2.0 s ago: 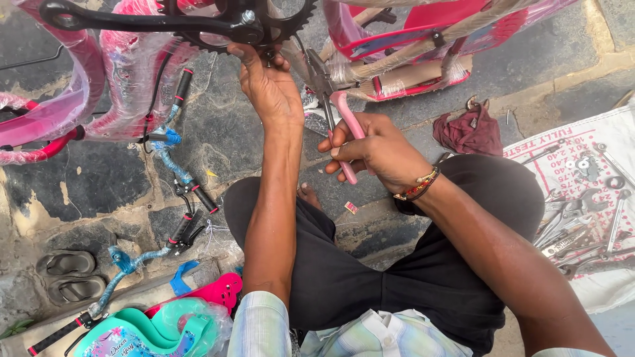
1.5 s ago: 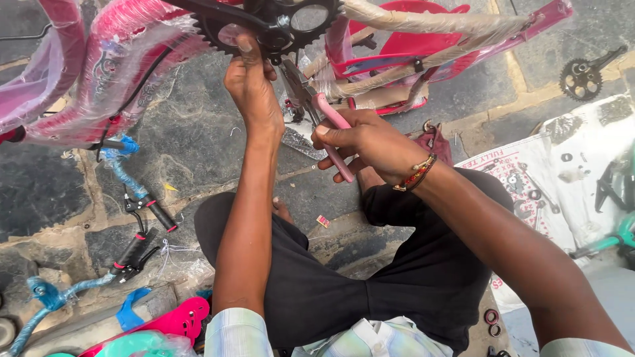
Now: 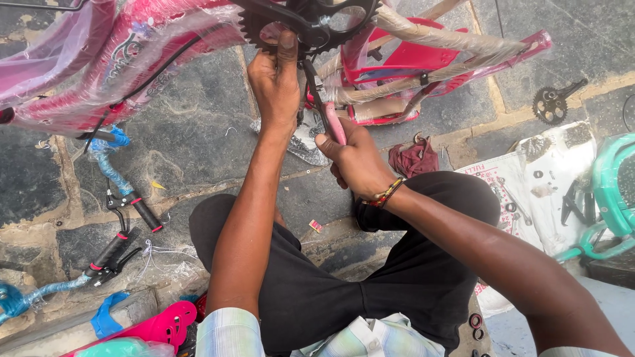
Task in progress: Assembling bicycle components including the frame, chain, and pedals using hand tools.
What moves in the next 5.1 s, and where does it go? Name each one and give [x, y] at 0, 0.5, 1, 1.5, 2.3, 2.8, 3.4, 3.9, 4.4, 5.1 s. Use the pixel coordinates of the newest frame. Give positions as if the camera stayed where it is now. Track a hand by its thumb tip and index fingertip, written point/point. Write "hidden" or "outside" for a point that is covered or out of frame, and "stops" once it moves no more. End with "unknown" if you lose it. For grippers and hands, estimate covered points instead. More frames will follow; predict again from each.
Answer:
pink-handled pliers: [324, 109] [443, 14] [423, 5] [444, 70] [432, 72] [431, 72] [368, 120] stops
black chainring with crank arm: [310, 22] outside outside outside outside outside outside outside outside outside
left hand: [288, 39]/[303, 51] [298, 27]/[309, 41] [293, 30]/[295, 36] outside outside outside outside outside outside outside
right hand: [317, 139]/[325, 140] [414, 89]/[436, 85] [442, 43]/[412, 61] [426, 91]/[413, 95] [421, 86]/[404, 100] [420, 87]/[401, 99] [366, 123]/[356, 143] [367, 123]/[357, 142] [365, 126]/[357, 146] [360, 129]/[354, 147]

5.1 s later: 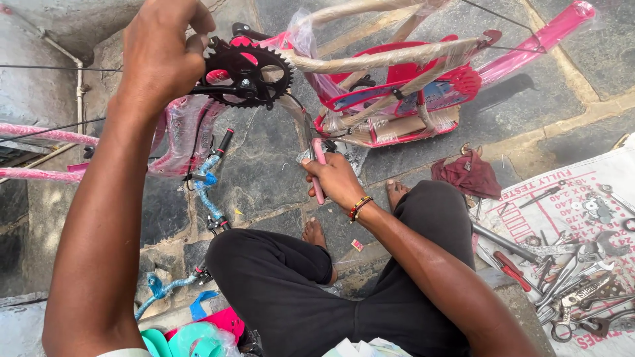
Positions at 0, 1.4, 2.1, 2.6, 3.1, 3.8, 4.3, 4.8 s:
pink-handled pliers: [316, 156] [310, 154] [312, 153] [320, 151] [354, 136] [366, 222] [403, 213] [411, 193]
black chainring with crank arm: [248, 75] [251, 71] [250, 71] [242, 75] [237, 73] [257, 109] stops
left hand: [197, 42]/[197, 27] [209, 28]/[212, 1] [208, 33]/[190, 33] [194, 20]/[186, 44] [198, 53]/[202, 72] [363, 198]/[364, 204] [396, 200]/[395, 214] [405, 204]/[409, 198]
right hand: [304, 162]/[309, 176] [299, 162]/[305, 176] [300, 161]/[308, 176] [309, 158]/[314, 173] [341, 148]/[346, 162] [437, 173]/[443, 165] [434, 205]/[440, 199] [443, 211]/[445, 192]

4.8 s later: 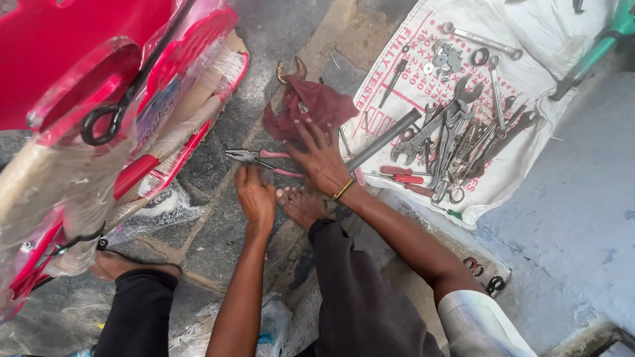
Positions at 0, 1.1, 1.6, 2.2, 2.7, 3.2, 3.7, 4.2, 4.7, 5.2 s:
dark red rag: [309, 109] [195, 285] stops
bicycle chain: hidden hidden outside [233, 306] outside outside outside outside outside outside
clear plastic chain bag: hidden hidden outside [250, 261] outside outside outside outside outside outside
left hand: [261, 180]/[259, 169] [286, 167]/[283, 150] [240, 225]/[238, 221] [271, 298]/[250, 244] outside outside outside outside outside outside
right hand: [307, 162]/[292, 139] [415, 27]/[429, 13] outside [259, 306]/[210, 306] outside outside outside outside outside outside

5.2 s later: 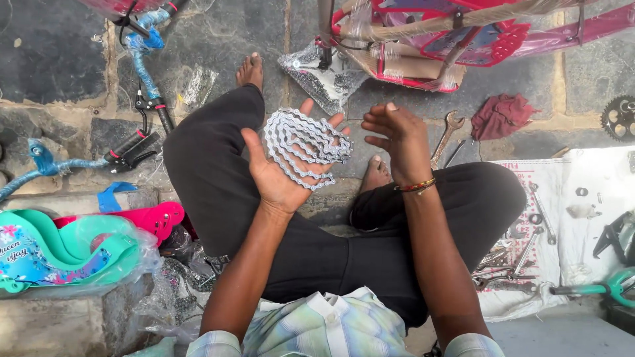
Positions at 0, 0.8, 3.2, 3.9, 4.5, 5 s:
bicycle chain: [303, 147] [330, 144] [508, 115] [438, 132] [429, 101] [398, 124]
left hand: [236, 130]/[309, 101] [255, 143]/[329, 122] [330, 102]/[333, 95] [448, 155]/[471, 110] [390, 105]/[386, 92] [384, 107]/[378, 113]
right hand: [392, 103]/[375, 109] [386, 97]/[384, 104] outside [497, 161]/[474, 128] [471, 135]/[459, 121] [418, 147]/[411, 151]

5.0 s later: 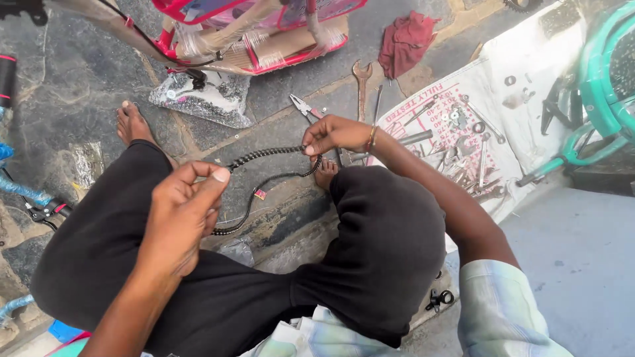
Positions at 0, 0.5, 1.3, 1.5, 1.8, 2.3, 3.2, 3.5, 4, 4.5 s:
pink-handled pliers: [309, 112] [300, 106] [303, 115] [307, 117] [308, 118] [305, 97] [304, 96] [297, 114] [304, 91] [302, 105]
bicycle chain: [266, 157] [283, 146] [276, 142] [276, 141] [268, 142] stops
left hand: [223, 174]/[224, 178] [272, 149]/[271, 155] [257, 123]/[259, 131] [252, 121]/[254, 129] [246, 118]/[246, 124] [251, 120]/[251, 125] stops
right hand: [307, 154]/[305, 156] [315, 113]/[309, 101] [303, 132]/[312, 118] [308, 145]/[308, 136] [319, 161]/[298, 145] [310, 134]/[301, 113] [307, 137]/[300, 113] [308, 149]/[305, 141] [307, 136]/[299, 112] [311, 143]/[307, 134]

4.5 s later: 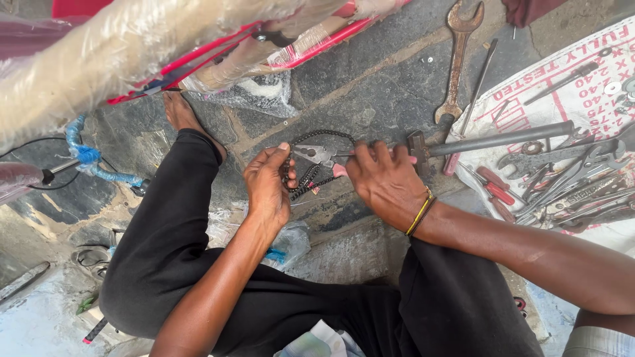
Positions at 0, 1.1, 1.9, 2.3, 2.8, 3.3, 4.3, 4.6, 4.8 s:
pink-handled pliers: [335, 161] [390, 100] stops
bicycle chain: [304, 171] [330, 159] [318, 162] [333, 157] [324, 165] [326, 177] [333, 177] [312, 184] [327, 175]
left hand: [284, 146]/[286, 153] [301, 157]/[300, 161] [314, 171]/[315, 158] [310, 172]/[310, 163] [317, 167]/[316, 161] [321, 176]/[322, 164] [380, 165]/[376, 173] [370, 151]/[362, 158] [363, 175]/[357, 174]
right hand: [364, 177]/[362, 161] [374, 111]/[372, 107] [332, 166]/[325, 156] [432, 76]/[431, 74] [328, 173]/[327, 161] [325, 156]/[323, 162] [381, 99]/[377, 104] [422, 75]/[421, 62] [368, 167]/[349, 150]

